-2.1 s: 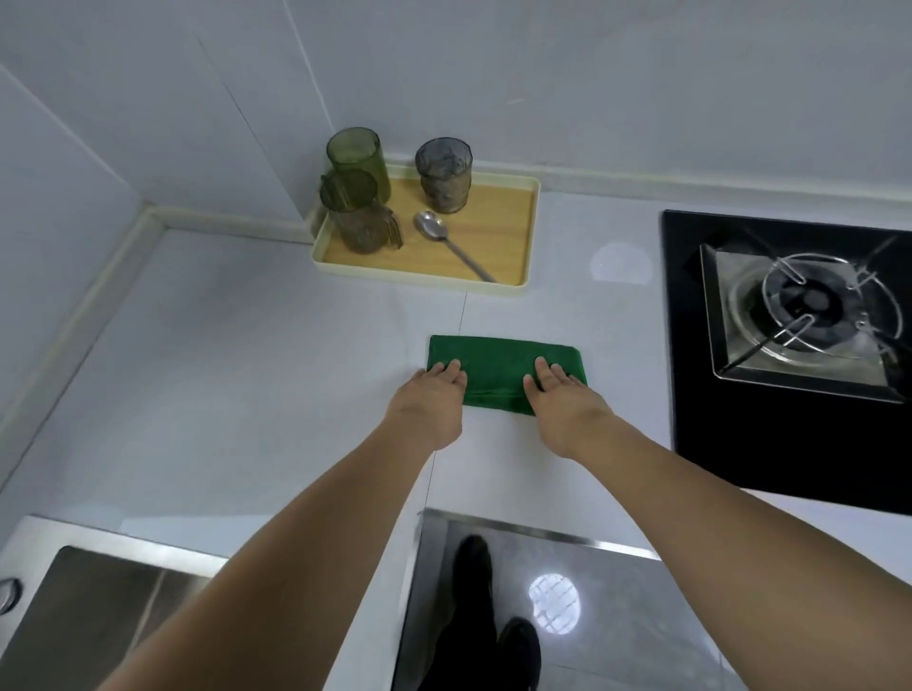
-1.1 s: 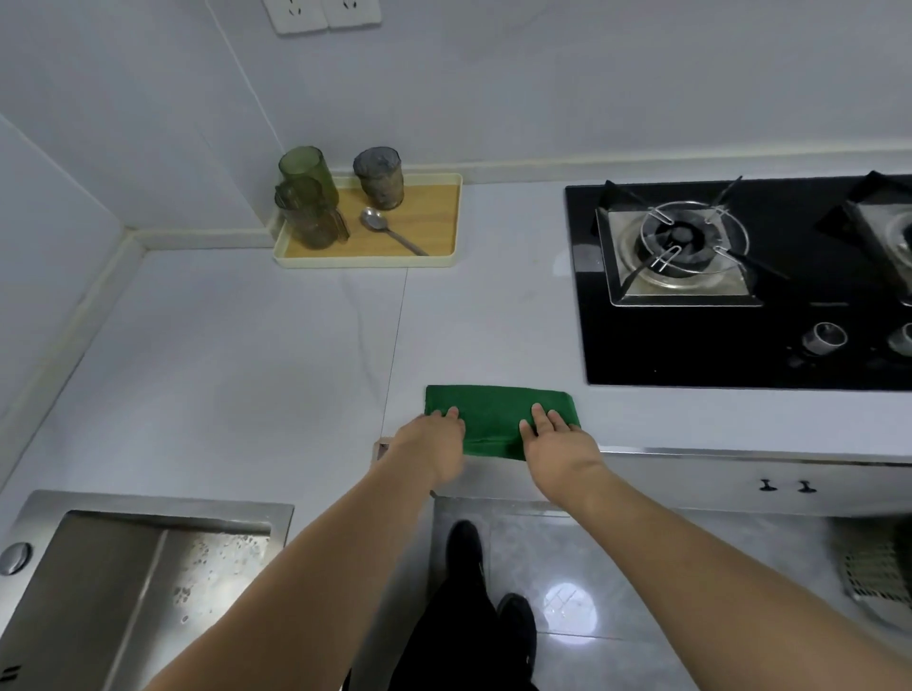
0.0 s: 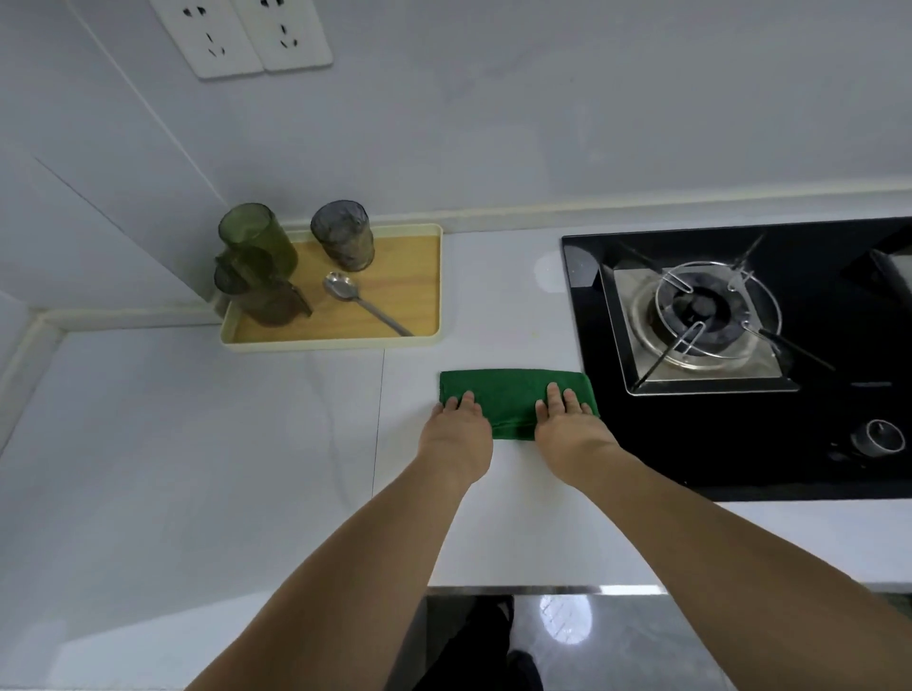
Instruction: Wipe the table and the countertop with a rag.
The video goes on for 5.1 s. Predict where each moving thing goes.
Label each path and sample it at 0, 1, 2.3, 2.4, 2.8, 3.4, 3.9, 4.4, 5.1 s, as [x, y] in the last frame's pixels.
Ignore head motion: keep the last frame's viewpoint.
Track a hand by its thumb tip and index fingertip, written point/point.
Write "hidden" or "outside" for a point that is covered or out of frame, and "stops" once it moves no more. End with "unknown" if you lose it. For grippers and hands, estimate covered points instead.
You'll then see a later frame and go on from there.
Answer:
green folded rag: [516, 402] [508, 246] [526, 399] [530, 427] [549, 542] [553, 551] [652, 563] [726, 552] [750, 550]
left hand: [467, 437]/[473, 395] [467, 270]/[474, 242] [476, 438]/[480, 389] [478, 471]/[482, 417] [494, 597]/[494, 525] [500, 607]/[508, 544] [603, 609]/[597, 541] [680, 586]/[671, 515] [709, 593]/[697, 512]
right hand: [577, 447]/[546, 391] [555, 274]/[529, 239] [589, 429]/[546, 389] [596, 457]/[549, 417] [631, 578]/[571, 526] [624, 572]/[587, 543] [732, 586]/[687, 527] [799, 592]/[749, 542] [827, 569]/[764, 517]

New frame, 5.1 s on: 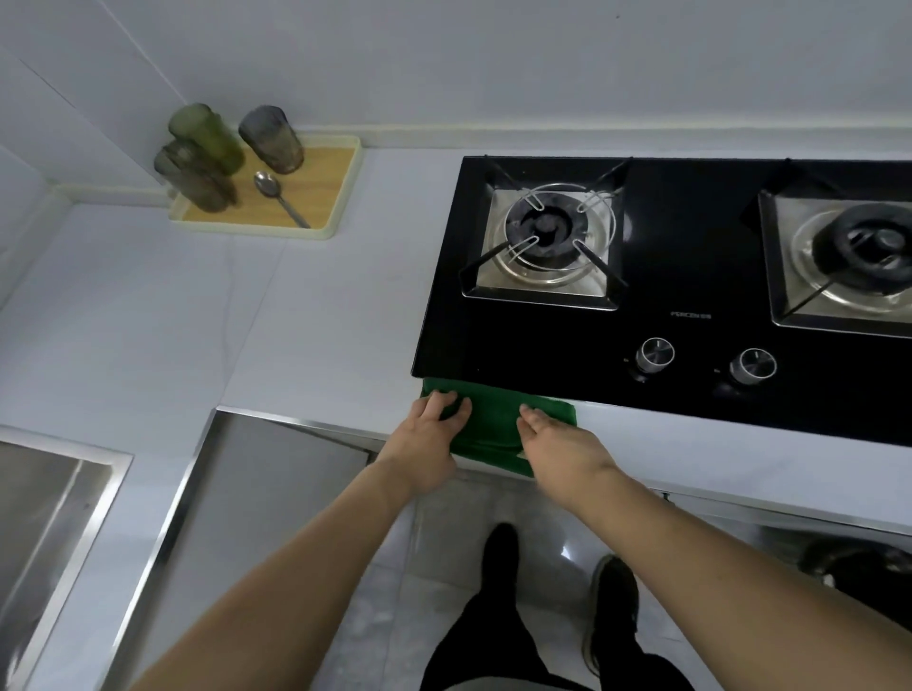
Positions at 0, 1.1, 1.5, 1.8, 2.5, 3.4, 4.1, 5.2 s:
green folded rag: [494, 423] [552, 430] [621, 440] [618, 439] [624, 441] [783, 469] [868, 484] outside
left hand: [448, 448]/[468, 390] [506, 456]/[515, 400] [576, 462]/[577, 405] [565, 463]/[578, 407] [570, 464]/[578, 410] [728, 490]/[719, 430] [749, 500]/[716, 442] outside
right hand: [545, 445]/[517, 401] [596, 464]/[572, 414] [679, 473]/[643, 424] [668, 470]/[651, 441] [681, 471]/[644, 429] [855, 492]/[799, 446] outside/[907, 457] outside

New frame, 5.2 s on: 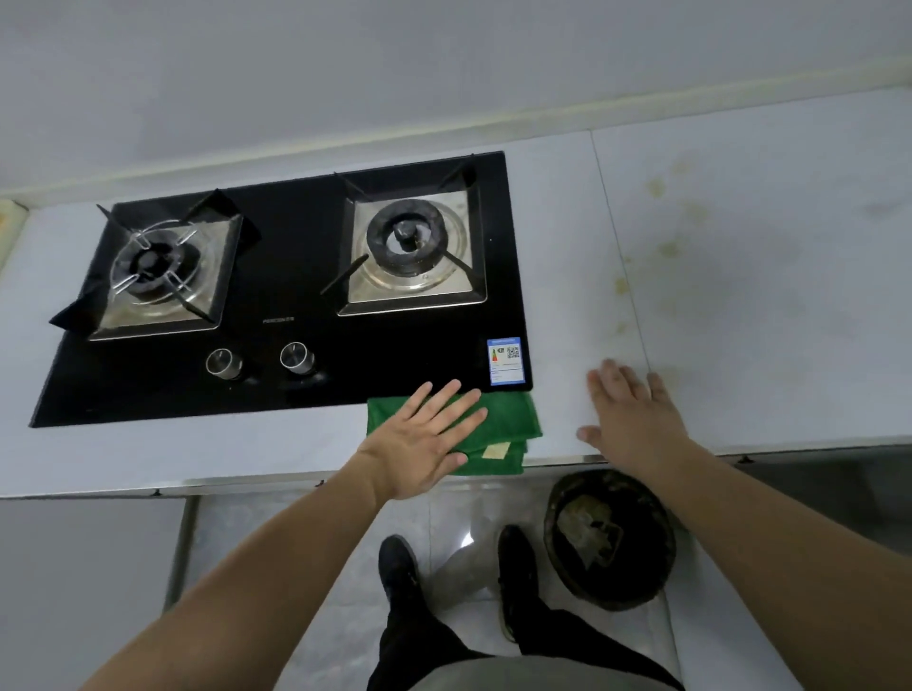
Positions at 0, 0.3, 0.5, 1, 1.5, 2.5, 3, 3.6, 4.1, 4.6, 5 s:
green folded rag: [453, 433] [483, 429] [496, 426] [501, 428] [610, 363] [564, 289] [563, 276] [542, 175] [584, 176] [585, 185] [614, 297]
left hand: [464, 452]/[476, 407] [500, 452]/[504, 407] [516, 447]/[521, 401] [531, 451]/[538, 398] [648, 361]/[613, 322] [592, 269]/[572, 234] [587, 260]/[563, 226] [564, 159]/[548, 131] [619, 156]/[593, 132] [619, 166]/[596, 135] [648, 275]/[620, 240]
right hand: [576, 421]/[590, 361] [575, 422]/[592, 358] [578, 420]/[594, 357] [649, 387]/[697, 313] [690, 423]/[740, 333] [715, 281]/[740, 255] [715, 280]/[739, 256] [715, 278]/[737, 256] [715, 277]/[736, 253] [717, 273]/[738, 247] [718, 277]/[743, 248]

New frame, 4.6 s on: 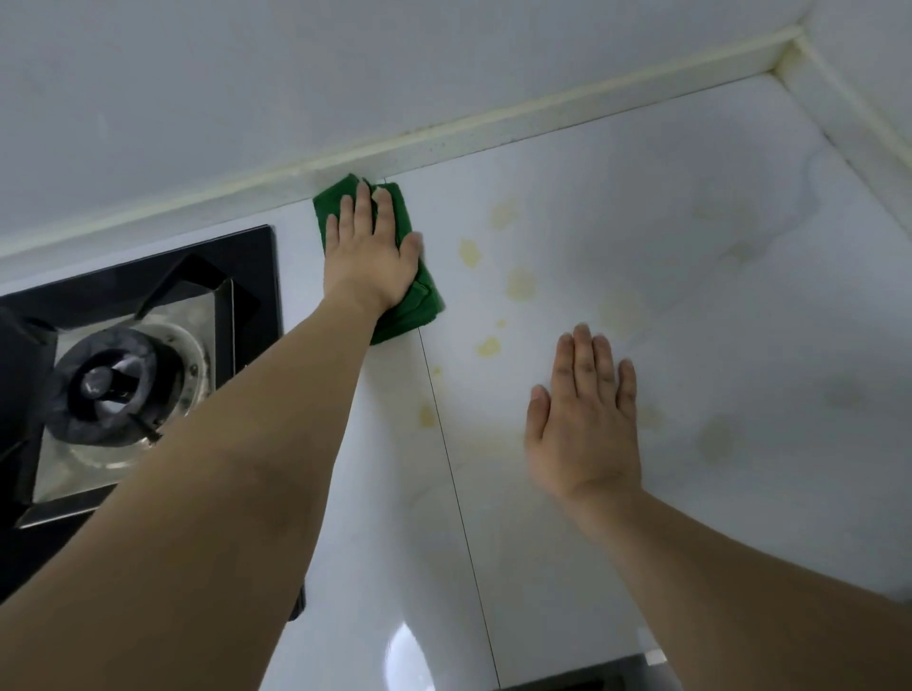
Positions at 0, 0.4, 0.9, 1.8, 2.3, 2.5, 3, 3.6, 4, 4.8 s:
green folded rag: [376, 261] [406, 444] [407, 464] [473, 572] [462, 439] [456, 406] [444, 359] [439, 335] [425, 279] [427, 239]
left hand: [411, 233]/[377, 191] [444, 410]/[408, 353] [446, 437]/[410, 373] [516, 529]/[474, 454] [501, 400]/[464, 333] [494, 366]/[458, 303] [478, 319]/[448, 259] [473, 297]/[444, 240] [457, 245]/[435, 194] [459, 204]/[437, 156]
right hand: [543, 386]/[572, 335] [546, 390]/[576, 338] [545, 391]/[575, 339] [591, 302]/[600, 265] [584, 193]/[599, 158] [575, 186]/[603, 155] stops

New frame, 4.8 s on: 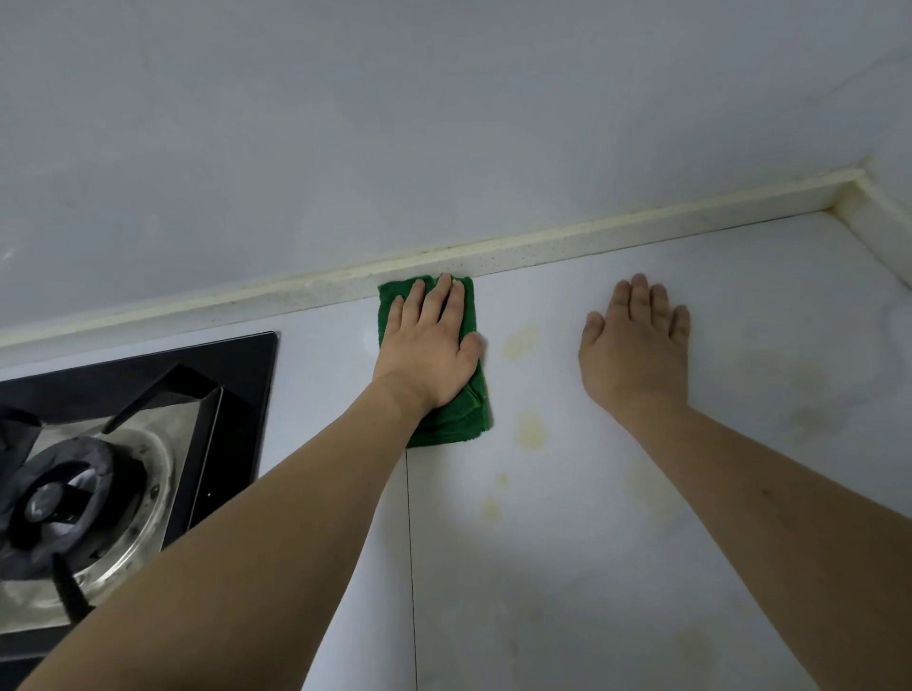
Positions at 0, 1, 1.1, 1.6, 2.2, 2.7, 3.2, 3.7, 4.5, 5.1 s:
green folded rag: [433, 360] [450, 526] [451, 525] [447, 523] [463, 623] outside outside outside [510, 531] [491, 444]
left hand: [470, 328]/[453, 277] [498, 488]/[473, 411] [497, 486]/[473, 408] [496, 497]/[472, 415] [522, 611]/[489, 511] outside outside [580, 679]/[531, 548] [556, 485]/[517, 405] [537, 410]/[501, 345]
right hand: [600, 315]/[631, 281] [602, 317]/[633, 284] [600, 317]/[631, 284] [686, 457]/[729, 396] outside outside outside [836, 615]/[897, 588] [730, 532]/[801, 501] [774, 544]/[817, 528]

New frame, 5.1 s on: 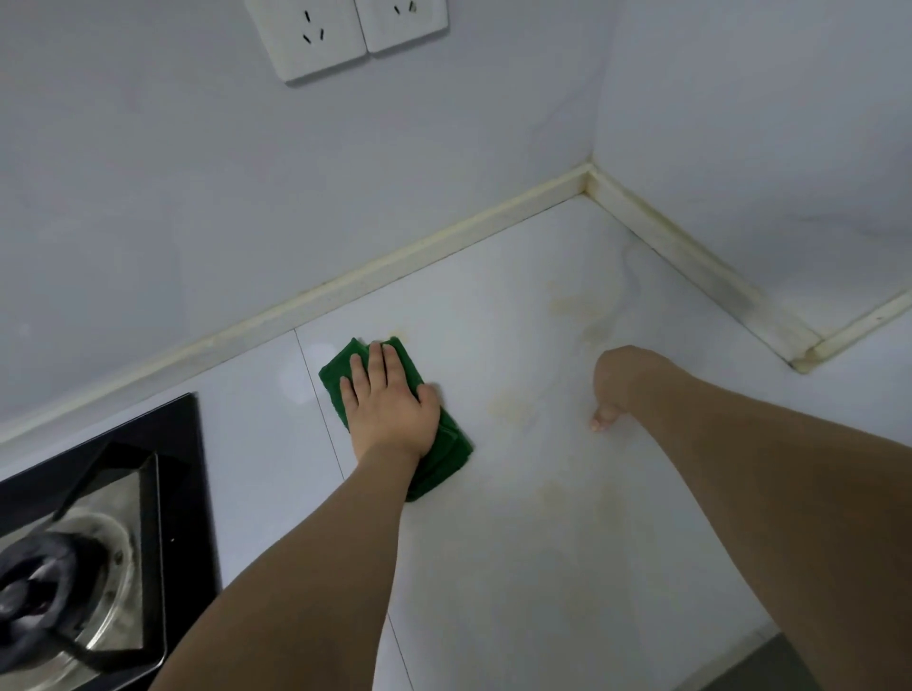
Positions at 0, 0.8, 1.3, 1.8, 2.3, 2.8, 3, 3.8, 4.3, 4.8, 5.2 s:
green folded rag: [393, 416] [366, 354] [396, 341] [428, 403] [446, 445] [448, 444] [468, 483] [551, 593] [509, 504] [465, 407] [444, 355]
left hand: [418, 381]/[381, 342] [392, 325]/[359, 293] [420, 314]/[390, 284] [456, 374]/[421, 336] [478, 415]/[441, 369] [481, 421]/[445, 376] [499, 457]/[460, 409] [584, 553]/[527, 488] [538, 468]/[487, 418] [491, 374]/[451, 336] [469, 326]/[434, 293]
right hand: [591, 417]/[614, 398] [587, 426]/[618, 393] [584, 424]/[621, 392] [585, 427]/[620, 388] [628, 408]/[707, 359] [694, 545]/[777, 479] [690, 542]/[770, 469] [700, 553]/[812, 479] [682, 485]/[746, 450] [636, 387]/[713, 335] [625, 388]/[684, 349]

